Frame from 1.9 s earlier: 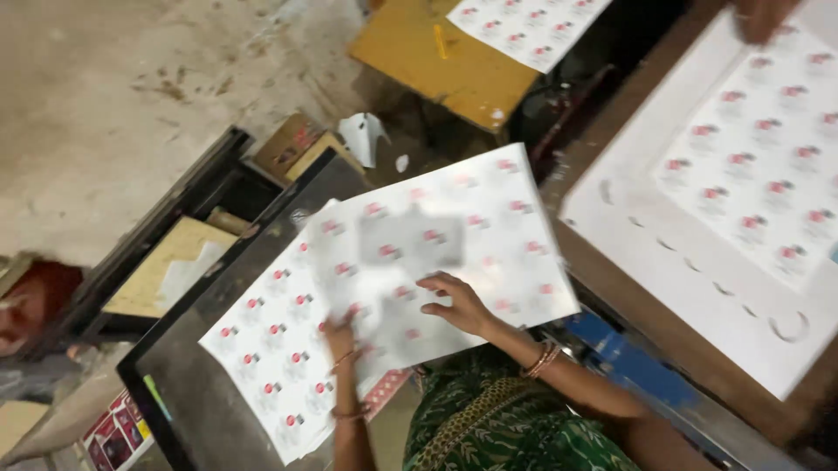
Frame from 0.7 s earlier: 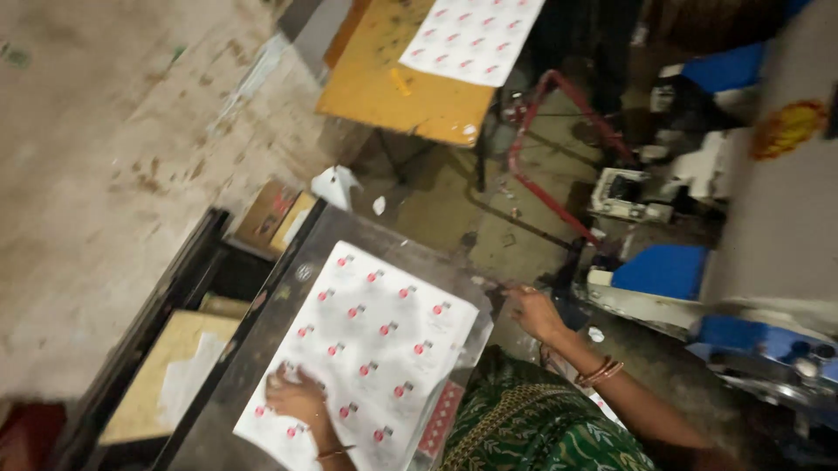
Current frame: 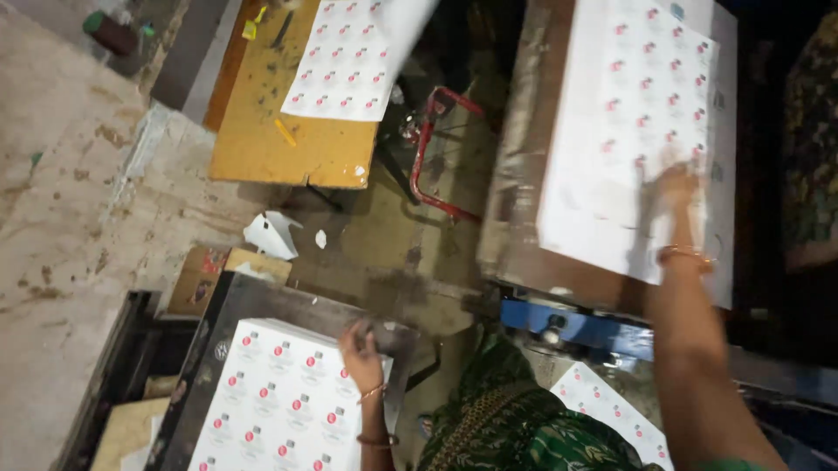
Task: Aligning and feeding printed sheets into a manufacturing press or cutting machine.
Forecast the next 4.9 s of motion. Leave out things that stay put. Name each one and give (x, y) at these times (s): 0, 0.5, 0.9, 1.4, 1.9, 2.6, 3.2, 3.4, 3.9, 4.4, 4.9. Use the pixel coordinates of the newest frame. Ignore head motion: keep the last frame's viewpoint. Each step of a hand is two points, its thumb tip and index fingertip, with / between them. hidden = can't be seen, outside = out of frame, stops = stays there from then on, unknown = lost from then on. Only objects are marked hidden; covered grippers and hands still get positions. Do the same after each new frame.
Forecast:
white sheet with red printed logos: (659, 105) (382, 303) (290, 445) (310, 419) (291, 426) (291, 426) (291, 426) hidden hidden hidden hidden
white sheet with red printed logos: (409, 26) (409, 26) hidden hidden hidden (611, 118) (294, 393) (293, 448) (321, 422) (306, 414) (306, 414)
left hand: (371, 336)/(360, 324) (312, 371)/(308, 367) outside outside (266, 418)/(250, 414) (376, 338)/(367, 329) outside outside outside (287, 422)/(264, 423) (377, 342)/(362, 333)
right hand: (656, 166)/(697, 157) (385, 363)/(377, 345) (366, 415)/(346, 391) (390, 370)/(379, 333) outside (563, 196)/(600, 182) (380, 379)/(368, 368) (373, 421)/(355, 407) (397, 377)/(382, 340) (441, 347)/(435, 329) (755, 136)/(782, 124)

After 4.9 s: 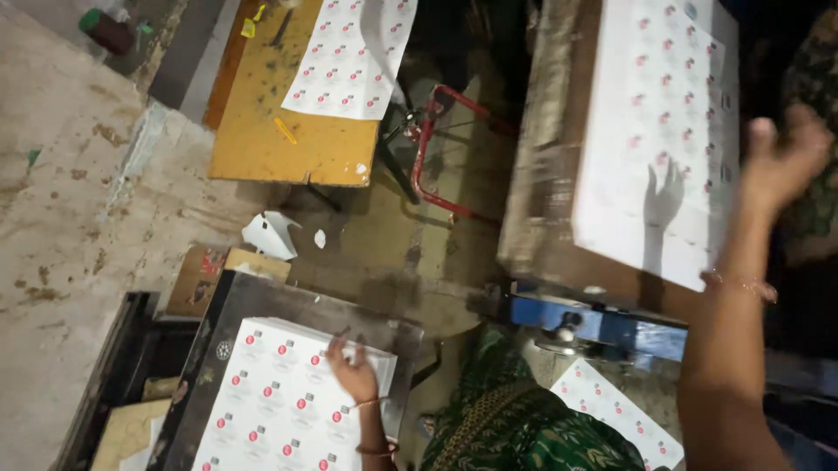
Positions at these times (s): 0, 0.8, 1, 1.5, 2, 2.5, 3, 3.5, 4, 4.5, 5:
white sheet with red printed logos: (670, 105) (285, 401) (275, 460) (280, 446) (284, 412) (284, 412) (284, 412) hidden hidden hidden hidden
white sheet with red printed logos: (390, 29) (390, 29) (390, 29) (390, 29) (390, 29) (390, 29) (438, 234) (294, 436) (290, 443) (290, 400) (290, 400)
white sheet with red printed logos: (338, 68) (338, 68) (338, 68) (338, 68) (338, 68) (338, 68) (338, 68) hidden hidden hidden (664, 97)
left hand: (358, 344)/(344, 335) outside outside outside (274, 423)/(253, 422) (358, 333)/(344, 321) (367, 298)/(367, 302) outside outside (322, 370)/(306, 364) (385, 310)/(373, 298)
right hand: (735, 136)/(762, 124) (375, 361)/(367, 348) (369, 407)/(351, 388) (390, 353)/(373, 325) (450, 328)/(446, 315) (674, 144)/(747, 122) (409, 319)/(403, 294) outside outside (483, 321)/(478, 318) (648, 138)/(690, 138)

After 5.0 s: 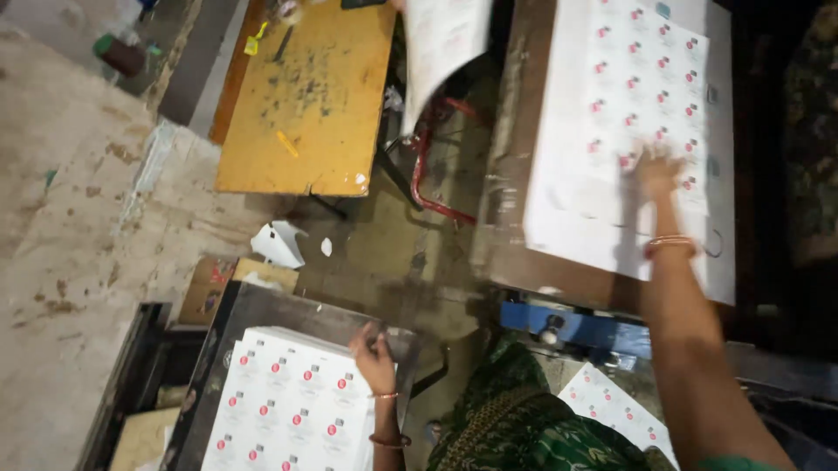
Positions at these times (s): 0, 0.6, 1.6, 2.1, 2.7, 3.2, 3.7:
white sheet with red printed logos: (648, 105) (329, 363) (346, 400) (338, 404) (301, 437) (301, 437) hidden
white sheet with red printed logos: (443, 52) (443, 52) hidden hidden (631, 42) (443, 211) (313, 389)
left hand: (380, 336)/(367, 324) outside outside outside (294, 415)/(279, 415) (349, 401)/(329, 394) outside
right hand: (630, 150)/(673, 148) (376, 381)/(361, 372) (395, 368)/(370, 333) (402, 361)/(396, 332) (587, 136)/(654, 117) (383, 317)/(382, 309) (354, 435)/(334, 428)

